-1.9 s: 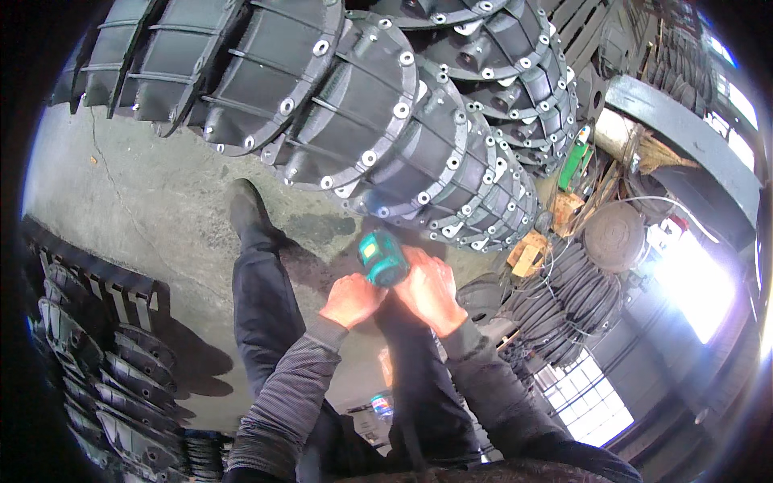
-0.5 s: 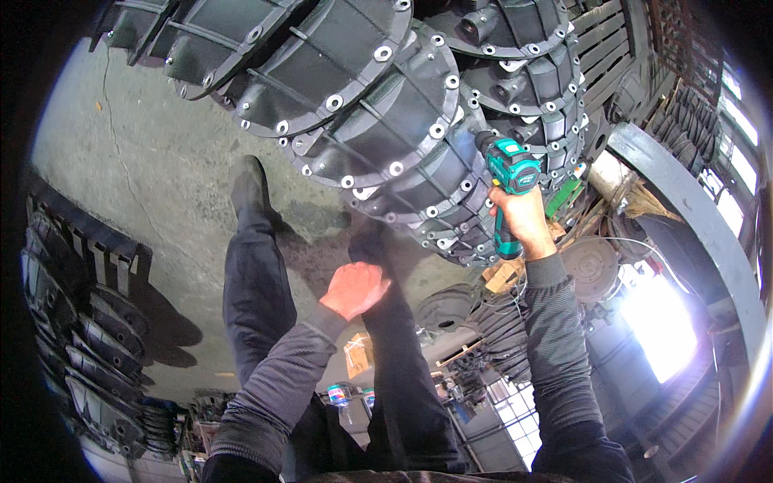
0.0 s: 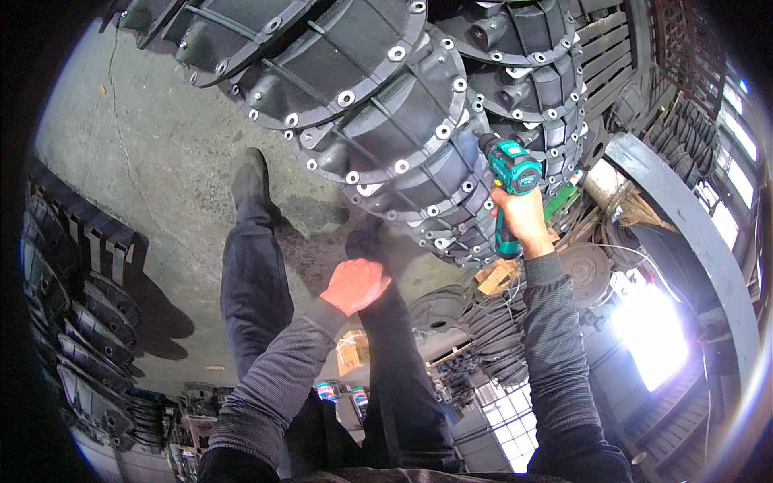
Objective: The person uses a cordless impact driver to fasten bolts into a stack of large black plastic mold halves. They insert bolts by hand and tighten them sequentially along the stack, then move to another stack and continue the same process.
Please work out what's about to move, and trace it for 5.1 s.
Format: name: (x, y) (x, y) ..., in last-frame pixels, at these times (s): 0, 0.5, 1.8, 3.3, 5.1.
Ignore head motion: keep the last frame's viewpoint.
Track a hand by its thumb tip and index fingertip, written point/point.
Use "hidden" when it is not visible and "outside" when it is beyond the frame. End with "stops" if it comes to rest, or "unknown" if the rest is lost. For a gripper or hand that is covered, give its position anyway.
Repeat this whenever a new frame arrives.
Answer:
teal cordless impact driver: (512, 171) (512, 170) (504, 108) (505, 79) (392, 194)
left hand: (387, 283)/(371, 280) (387, 283)/(370, 280) (389, 269)/(373, 270) stops
right hand: (494, 194)/(494, 187) (494, 191)/(494, 185) (475, 133)/(476, 122) (495, 113)/(497, 110) (374, 224)/(379, 218)

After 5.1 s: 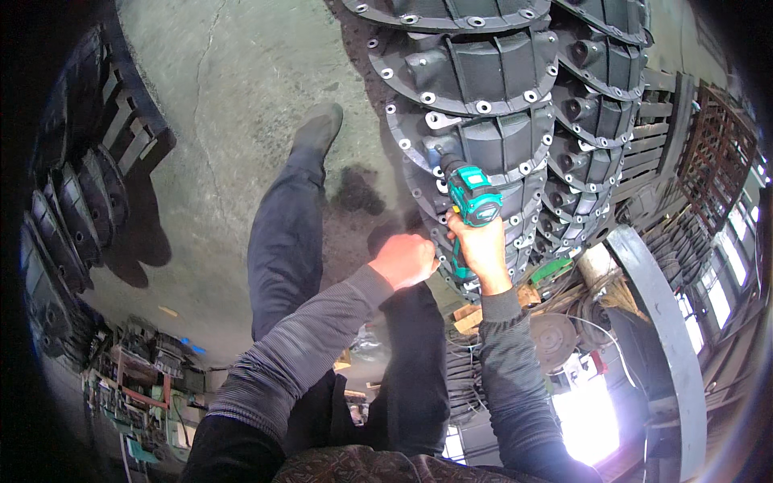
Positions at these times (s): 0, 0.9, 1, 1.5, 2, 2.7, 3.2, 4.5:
teal cordless impact driver: (472, 198) (472, 188) (471, 188) (467, 186) (500, 193) (483, 108) (474, 105) (409, 90)
left hand: (436, 263)/(419, 262) (435, 264)/(419, 263) (436, 266)/(420, 264) (430, 269)/(414, 265) (423, 260)/(407, 258) (427, 247)/(409, 248) (417, 239)/(401, 242) (306, 163)/(271, 166)
right hand: (448, 217)/(451, 214) (460, 214)/(465, 218) (460, 213)/(464, 217) (460, 212)/(468, 215) (475, 212)/(476, 201) (454, 136)/(458, 131) (458, 132)/(469, 138) (424, 123)/(428, 126)

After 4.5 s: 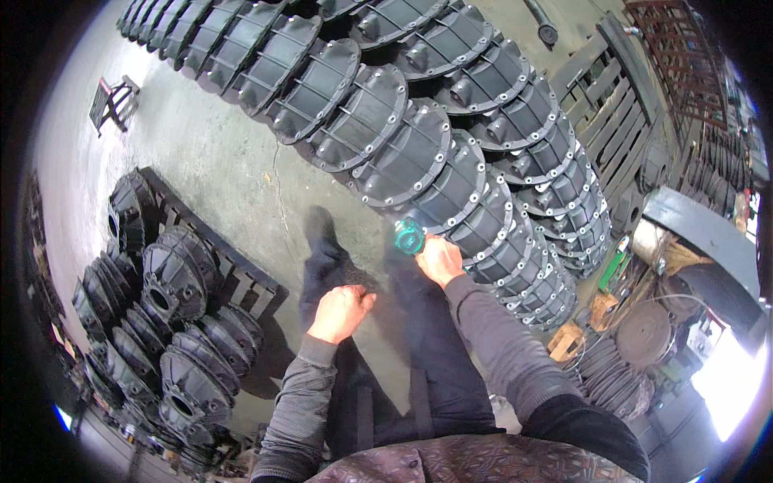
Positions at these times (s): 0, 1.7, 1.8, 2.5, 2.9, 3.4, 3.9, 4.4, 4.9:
teal cordless impact driver: (408, 237) (499, 180) (500, 180) (497, 178) (500, 178) (464, 134) (466, 121) (465, 114) (464, 114)
left hand: (373, 299)/(361, 303) (381, 244)/(370, 248) (381, 243)/(370, 248) (380, 247)/(369, 250) (380, 245)/(369, 248) (380, 242)/(369, 246) (376, 237)/(367, 243) (376, 226)/(369, 233) (376, 225)/(370, 233)
right hand: (422, 251)/(427, 248) (487, 196)/(490, 195) (487, 196)/(490, 195) (487, 196)/(490, 197) (487, 196)/(489, 197) (448, 153)/(450, 152) (455, 143)/(459, 141) (461, 135)/(466, 138) (460, 135)/(465, 139)

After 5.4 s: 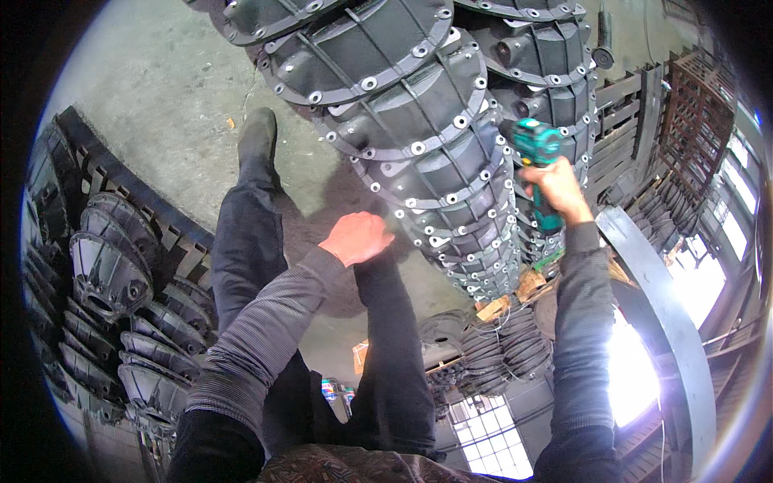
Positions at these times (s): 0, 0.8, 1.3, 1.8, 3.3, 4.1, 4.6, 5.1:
teal cordless impact driver: (536, 147) (443, 223) (438, 226) (434, 225) (418, 194) (398, 165) (393, 170) (367, 170)
left hand: (390, 239)/(373, 236) (386, 247)/(370, 244) (385, 247)/(369, 245) (391, 250)/(373, 246) (376, 247)/(362, 245) (379, 243)/(366, 241) (382, 241)/(368, 239) (375, 242)/(361, 240)
right hand: (527, 174)/(525, 175) (424, 246)/(426, 242) (422, 247)/(425, 242) (420, 246)/(430, 245) (398, 225)/(399, 222) (384, 194)/(395, 196) (381, 195)/(399, 195) (370, 187)/(383, 181)

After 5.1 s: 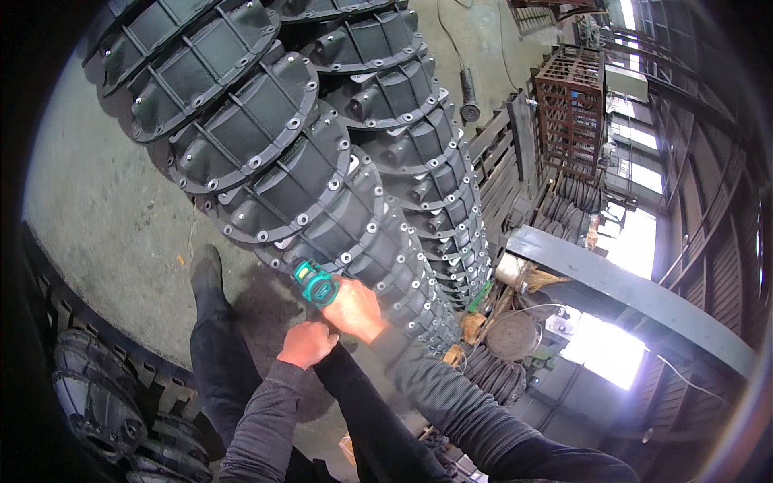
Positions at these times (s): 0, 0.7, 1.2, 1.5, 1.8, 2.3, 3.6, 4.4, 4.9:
teal cordless impact driver: (315, 285) (405, 261) (404, 199) (410, 195) (409, 190) (408, 191) (379, 171) (376, 151) (376, 156)
left hand: (336, 338)/(323, 340) (335, 342)/(320, 344) (337, 342)/(322, 343) (337, 337)/(324, 338) (340, 334)/(326, 337) (340, 329)/(327, 332) (255, 300)/(243, 304) (219, 263)/(207, 272) (223, 246)/(211, 257)
right hand: (323, 297)/(329, 289) (389, 283)/(388, 280) (388, 218)/(387, 215) (393, 215)/(392, 209) (398, 215)/(397, 210) (399, 214)/(398, 213) (360, 195)/(362, 192) (358, 176)/(359, 172) (357, 178)/(359, 179)

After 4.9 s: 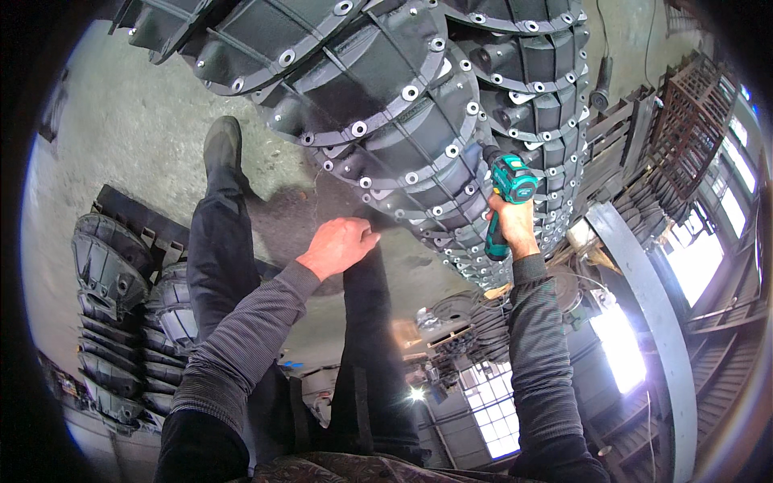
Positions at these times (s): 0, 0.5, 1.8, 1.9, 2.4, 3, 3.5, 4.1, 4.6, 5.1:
teal cordless impact driver: (511, 182) (508, 178) (417, 245) (417, 245) (417, 243) (408, 244) (407, 244) (408, 240) (421, 262) (386, 209)
left hand: (375, 239)/(360, 240) (376, 244)/(360, 244) (360, 249)/(346, 246) (360, 250)/(345, 246) (362, 254)/(346, 250) (364, 251)/(349, 247) (366, 251)/(350, 248) (364, 256)/(347, 252) (361, 254)/(344, 249) (357, 251)/(342, 248)
right hand: (491, 198)/(491, 195) (487, 194)/(489, 194) (394, 261)/(397, 260) (396, 259)/(399, 256) (402, 260)/(406, 254) (412, 260)/(419, 249) (412, 260)/(421, 250) (412, 256)/(420, 249) (409, 281)/(415, 276) (373, 234)/(381, 235)

